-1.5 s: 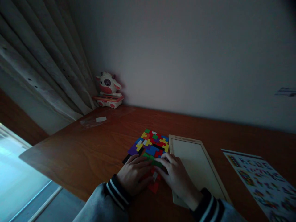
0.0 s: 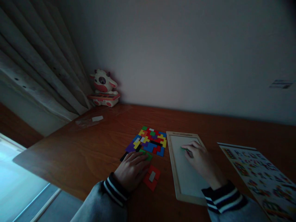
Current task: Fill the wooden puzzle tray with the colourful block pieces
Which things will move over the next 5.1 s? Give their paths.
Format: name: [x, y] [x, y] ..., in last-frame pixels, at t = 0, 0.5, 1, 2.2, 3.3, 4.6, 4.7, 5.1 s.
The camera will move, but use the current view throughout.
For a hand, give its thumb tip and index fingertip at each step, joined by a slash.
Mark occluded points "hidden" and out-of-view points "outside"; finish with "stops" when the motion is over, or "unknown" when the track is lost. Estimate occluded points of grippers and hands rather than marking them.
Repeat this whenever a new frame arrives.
green square block: [184, 148] [190, 154] [198, 171] hidden [200, 173] stops
red zigzag block: [157, 150] [157, 150] [157, 150] [158, 152] [217, 186] [211, 182] stops
left hand: [147, 168]/[151, 163] [148, 170]/[150, 163] [150, 169]/[152, 162] [152, 172]/[155, 163] [212, 208]/[206, 182] [167, 147]/[169, 142] [159, 137]/[162, 133] [158, 136]/[160, 134]
right hand: [187, 150]/[181, 147] [194, 155]/[189, 153] [208, 181]/[195, 172] [161, 148]/[161, 151] [221, 192]/[210, 181] [220, 193]/[211, 182] [222, 193]/[212, 182] [226, 191]/[217, 182]

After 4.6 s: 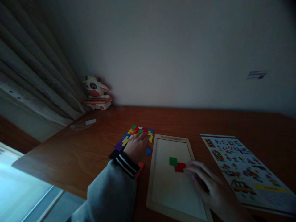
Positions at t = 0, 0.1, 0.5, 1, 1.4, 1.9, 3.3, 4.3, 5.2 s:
red zigzag block: hidden hidden hidden [144, 131] [163, 149] [166, 160] [170, 167] [172, 167] [168, 166]
left hand: [149, 142]/[152, 138] [144, 133]/[148, 129] [144, 133]/[148, 131] [145, 132]/[147, 129] [160, 149]/[164, 150] [162, 161]/[168, 158] [164, 180]/[175, 171] [170, 177]/[176, 170] [138, 137]/[136, 135]
right hand: [192, 177]/[185, 168] [193, 177]/[186, 168] [196, 174]/[189, 168] [186, 160]/[182, 155] [177, 173]/[171, 160] [178, 170]/[171, 160] [178, 171]/[172, 162] [179, 170]/[172, 162] [179, 166]/[174, 159]

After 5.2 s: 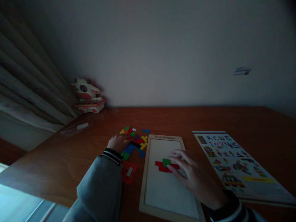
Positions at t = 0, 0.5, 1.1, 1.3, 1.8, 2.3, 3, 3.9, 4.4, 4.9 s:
red zigzag block: [130, 136] [130, 135] [158, 146] [159, 149] [159, 150] [160, 156] [162, 160] stops
left hand: [132, 139]/[130, 137] [131, 138]/[133, 133] [156, 148]/[158, 143] [156, 149]/[159, 146] [157, 151]/[160, 148] [158, 153]/[158, 151] [152, 165]/[167, 155] [164, 171]/[167, 158] [137, 137]/[139, 134] [141, 143]/[141, 139]
right hand: [172, 167]/[167, 160] [174, 164]/[169, 158] [174, 166]/[169, 159] [173, 166]/[168, 160] [174, 167]/[169, 161] [173, 168]/[168, 162] [172, 172]/[164, 165] [171, 172]/[165, 163] [171, 171]/[166, 162] [172, 169]/[167, 162]

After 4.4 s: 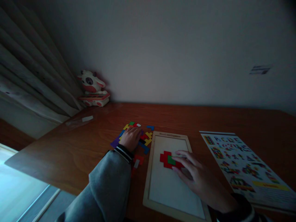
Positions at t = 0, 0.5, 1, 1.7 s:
left hand: [141, 133]/[143, 129] [145, 139]/[145, 135] [143, 136]/[144, 136] [140, 135]/[141, 127]
right hand: [176, 168]/[172, 159] [177, 167]/[172, 159] [179, 164]/[174, 156] [180, 163]/[175, 155]

